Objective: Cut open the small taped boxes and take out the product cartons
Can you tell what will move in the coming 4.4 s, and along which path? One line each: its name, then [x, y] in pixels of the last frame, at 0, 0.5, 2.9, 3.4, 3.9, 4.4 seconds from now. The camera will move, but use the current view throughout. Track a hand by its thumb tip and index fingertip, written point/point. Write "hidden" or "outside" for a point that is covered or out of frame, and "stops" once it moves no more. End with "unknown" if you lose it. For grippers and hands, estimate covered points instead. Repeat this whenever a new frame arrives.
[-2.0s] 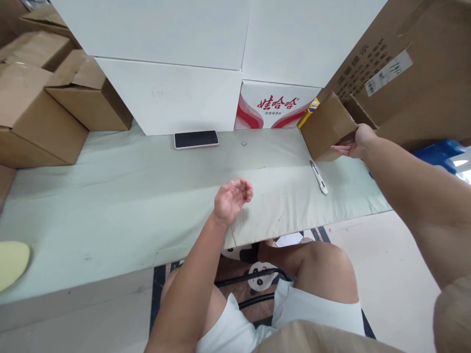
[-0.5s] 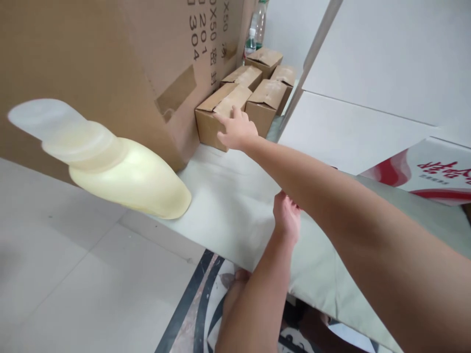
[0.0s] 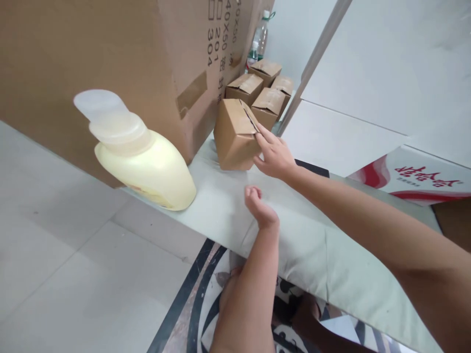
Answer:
small taped cardboard box: [237, 134] [361, 228] [390, 261] [385, 258] [366, 248] [363, 246]
white Super Meal carton: hidden hidden hidden [442, 262] [434, 256] [425, 256]
left hand: [254, 189]/[260, 195] [288, 184]/[285, 186] [409, 251]/[389, 220] [396, 250]/[392, 220] [404, 247]/[388, 217] [416, 240]/[402, 224]
right hand: [256, 156]/[252, 135] [434, 262]/[424, 230] unknown

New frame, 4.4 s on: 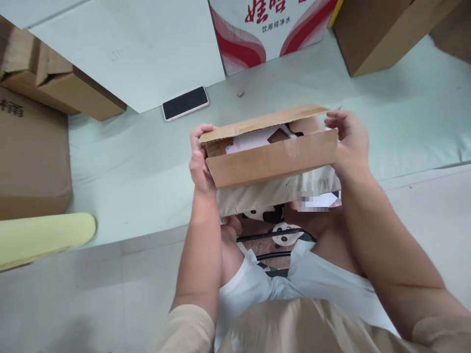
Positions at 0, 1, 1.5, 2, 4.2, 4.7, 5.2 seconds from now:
small taped cardboard box: [269, 147] [273, 153] [278, 139] [251, 165] [292, 101] stops
white Super Meal carton: [261, 139] [259, 144] [257, 135] [255, 148] hidden [230, 172] [171, 106]
left hand: [195, 151]/[209, 130] [175, 160]/[212, 159] unknown
right hand: [313, 132]/[322, 116] [359, 152]/[333, 146] [363, 152]/[334, 139] unknown

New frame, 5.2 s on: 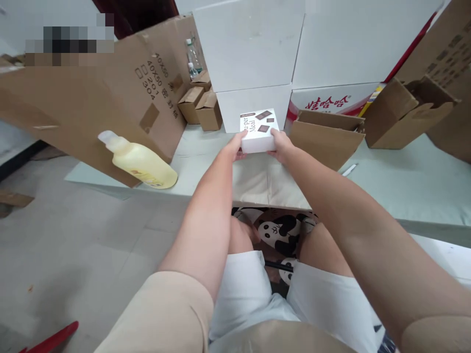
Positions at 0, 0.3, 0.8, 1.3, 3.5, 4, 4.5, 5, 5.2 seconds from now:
small taped cardboard box: [326, 138] [326, 138] [326, 138] [326, 138] [367, 128] [386, 129] [353, 127] stops
white Super Meal carton: [258, 130] [259, 121] [327, 191] [378, 123] stops
left hand: [250, 128]/[251, 140] [247, 118]/[248, 131] [250, 160]/[244, 168] [284, 164]/[272, 168] [268, 155]/[258, 161] [271, 152]/[261, 159] [263, 151]/[254, 160] [228, 149]/[224, 160] [225, 148]/[221, 159]
right hand: [272, 129]/[272, 130] [272, 121]/[270, 124] [360, 195]/[341, 182] [416, 176]/[441, 172] [451, 171]/[432, 164] [469, 143]/[466, 142] unknown

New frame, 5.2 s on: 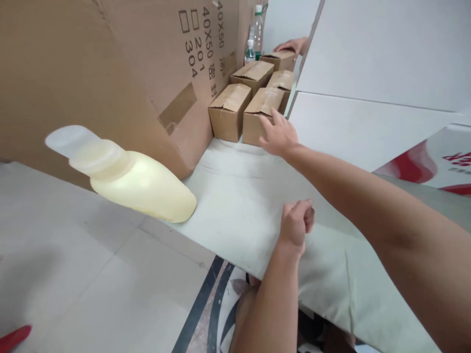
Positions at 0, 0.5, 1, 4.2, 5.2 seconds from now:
small taped cardboard box: [263, 115] [259, 123] [385, 257] outside outside
left hand: [313, 202]/[296, 218] [299, 198]/[288, 218] [298, 201]/[296, 199] outside outside
right hand: [258, 139]/[260, 118] [255, 143]/[259, 122] outside/[462, 253] unknown

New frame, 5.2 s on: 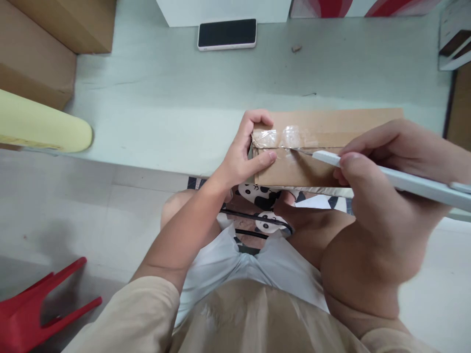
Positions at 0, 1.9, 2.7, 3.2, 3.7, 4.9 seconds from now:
small taped cardboard box: [327, 147] [331, 150] [322, 150] [313, 130] [300, 128] [313, 109]
white utility knife: [394, 178] outside [414, 159] [390, 146] hidden hidden
yellow product carton: hidden hidden hidden hidden [285, 115] [301, 106]
left hand: [277, 162]/[273, 124] [280, 159]/[267, 123] [274, 147]/[254, 102] [254, 103]/[240, 117] [252, 104]/[250, 104] [254, 103]/[256, 103]
right hand: [344, 164]/[342, 176] [468, 181]/[461, 172] [388, 136]/[397, 133] [371, 123]/[380, 113] [337, 126]/[341, 116] outside/[468, 19]

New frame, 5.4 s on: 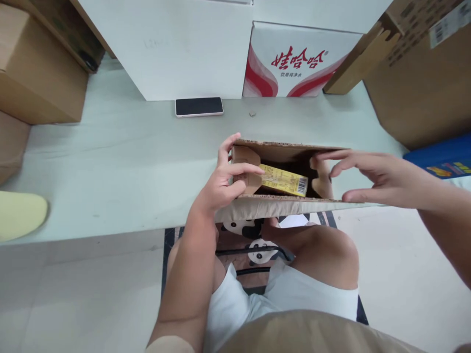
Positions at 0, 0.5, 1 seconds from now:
left hand: [249, 180]/[259, 175] [260, 171]/[258, 175] [260, 170]/[252, 173]
right hand: [335, 198]/[327, 181] [336, 187]/[315, 190] [292, 179]/[301, 173]

